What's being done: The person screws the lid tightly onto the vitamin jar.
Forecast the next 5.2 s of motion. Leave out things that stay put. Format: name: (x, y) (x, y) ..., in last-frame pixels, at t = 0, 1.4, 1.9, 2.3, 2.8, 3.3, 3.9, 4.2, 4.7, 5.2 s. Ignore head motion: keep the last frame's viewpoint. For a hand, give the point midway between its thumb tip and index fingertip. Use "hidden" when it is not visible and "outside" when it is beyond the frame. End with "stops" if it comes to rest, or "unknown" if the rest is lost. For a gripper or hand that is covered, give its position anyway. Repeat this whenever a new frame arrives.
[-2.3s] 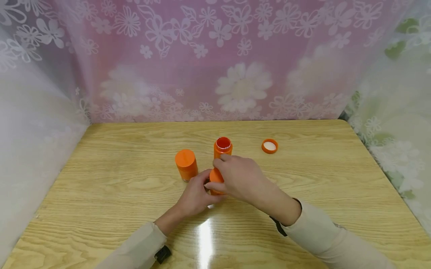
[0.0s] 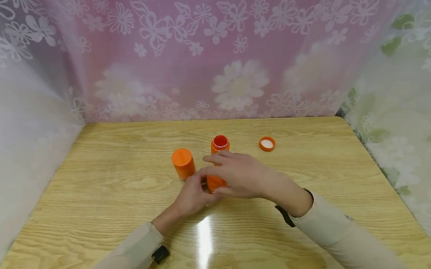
orange vitamin jar: (215, 187) (215, 189) (215, 188) (215, 189) (216, 189) (216, 189) (215, 189) (214, 190) (214, 190) (191, 200)
orange screw lid: (215, 178) (214, 179) (216, 179) (215, 179) (217, 180) (216, 180) (214, 181) (214, 181) (212, 179) (188, 189)
left hand: (227, 182) (226, 184) (227, 183) (227, 182) (226, 182) (227, 183) (226, 183) (226, 183) (223, 186) (201, 194)
right hand: (213, 181) (213, 183) (214, 185) (212, 183) (215, 186) (217, 185) (215, 184) (215, 183) (222, 171) (241, 170)

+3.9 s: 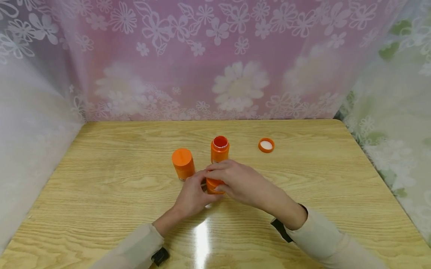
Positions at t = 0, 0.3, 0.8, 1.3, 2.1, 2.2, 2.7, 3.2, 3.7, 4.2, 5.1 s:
orange vitamin jar: (214, 189) (214, 190) (213, 189) (190, 199) (156, 182) (154, 178) (157, 161) (160, 157) stops
orange screw lid: (214, 180) (214, 180) (212, 179) (187, 188) (148, 172) (146, 166) (151, 149) (154, 145) stops
left hand: (226, 183) (226, 182) (223, 186) (200, 194) (165, 179) (162, 175) (166, 159) (167, 155) (161, 149) (168, 129) (225, 139)
right hand: (214, 183) (214, 182) (222, 170) (240, 170) (264, 165) (265, 164) (270, 161) (269, 162) (273, 161) (277, 153) (276, 151)

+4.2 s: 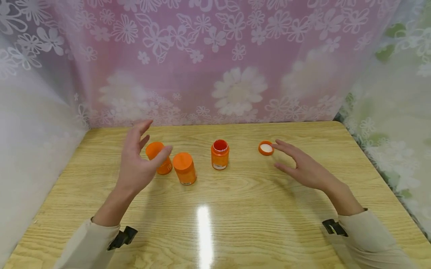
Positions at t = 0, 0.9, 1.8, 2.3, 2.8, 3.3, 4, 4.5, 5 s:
left hand: (168, 134) (224, 142) (224, 154) stops
right hand: (276, 155) (275, 153) (270, 157) (269, 156) (269, 156) (269, 153) (264, 146) stops

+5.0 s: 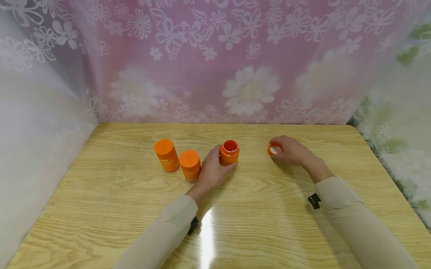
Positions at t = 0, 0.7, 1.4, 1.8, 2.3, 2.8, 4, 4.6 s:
orange screw lid with white liner: (275, 149) (270, 141) (251, 132) (242, 129) (233, 133) (231, 138) (230, 145) (230, 145)
right hand: (274, 150) (268, 143) (250, 133) (242, 128) (235, 133) (235, 141) (235, 151) (235, 150)

